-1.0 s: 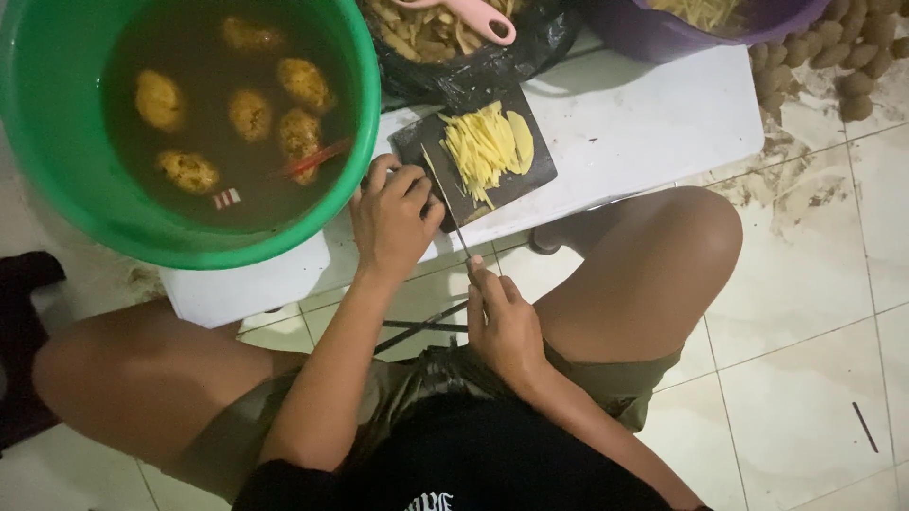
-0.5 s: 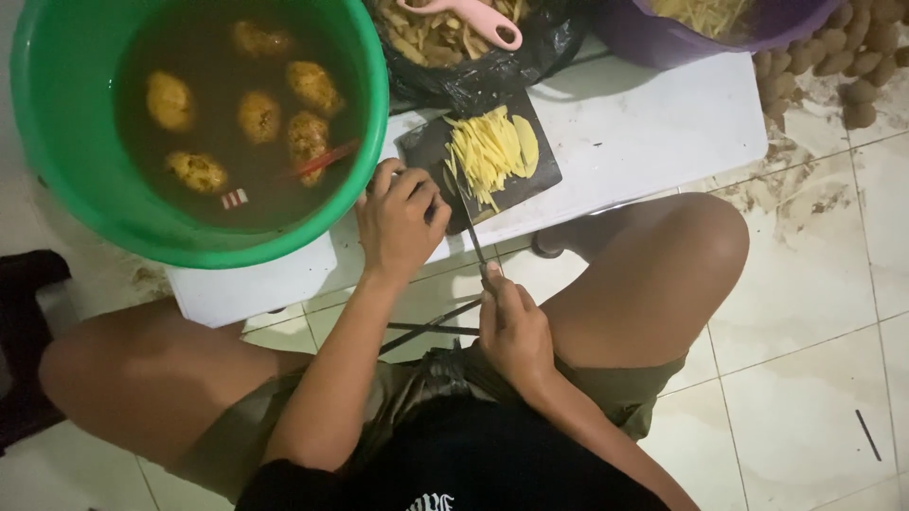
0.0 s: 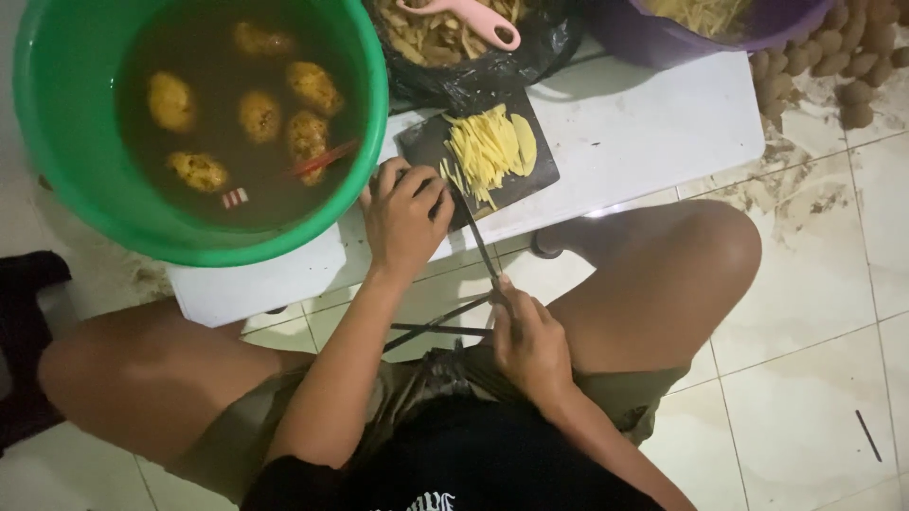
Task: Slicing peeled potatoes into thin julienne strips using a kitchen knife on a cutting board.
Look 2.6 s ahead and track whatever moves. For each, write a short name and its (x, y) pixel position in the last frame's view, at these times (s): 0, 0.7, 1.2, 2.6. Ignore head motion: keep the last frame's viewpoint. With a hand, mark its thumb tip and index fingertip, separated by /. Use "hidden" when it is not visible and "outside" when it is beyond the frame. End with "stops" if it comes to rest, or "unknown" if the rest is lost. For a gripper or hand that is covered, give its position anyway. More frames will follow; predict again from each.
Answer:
left hand: (443, 186)/(443, 184) (439, 182)/(437, 181) (436, 186)/(438, 182) (466, 208)/(461, 191)
right hand: (501, 312)/(499, 289) (497, 294)/(496, 271) (495, 294)/(493, 271) (512, 278)/(498, 257)

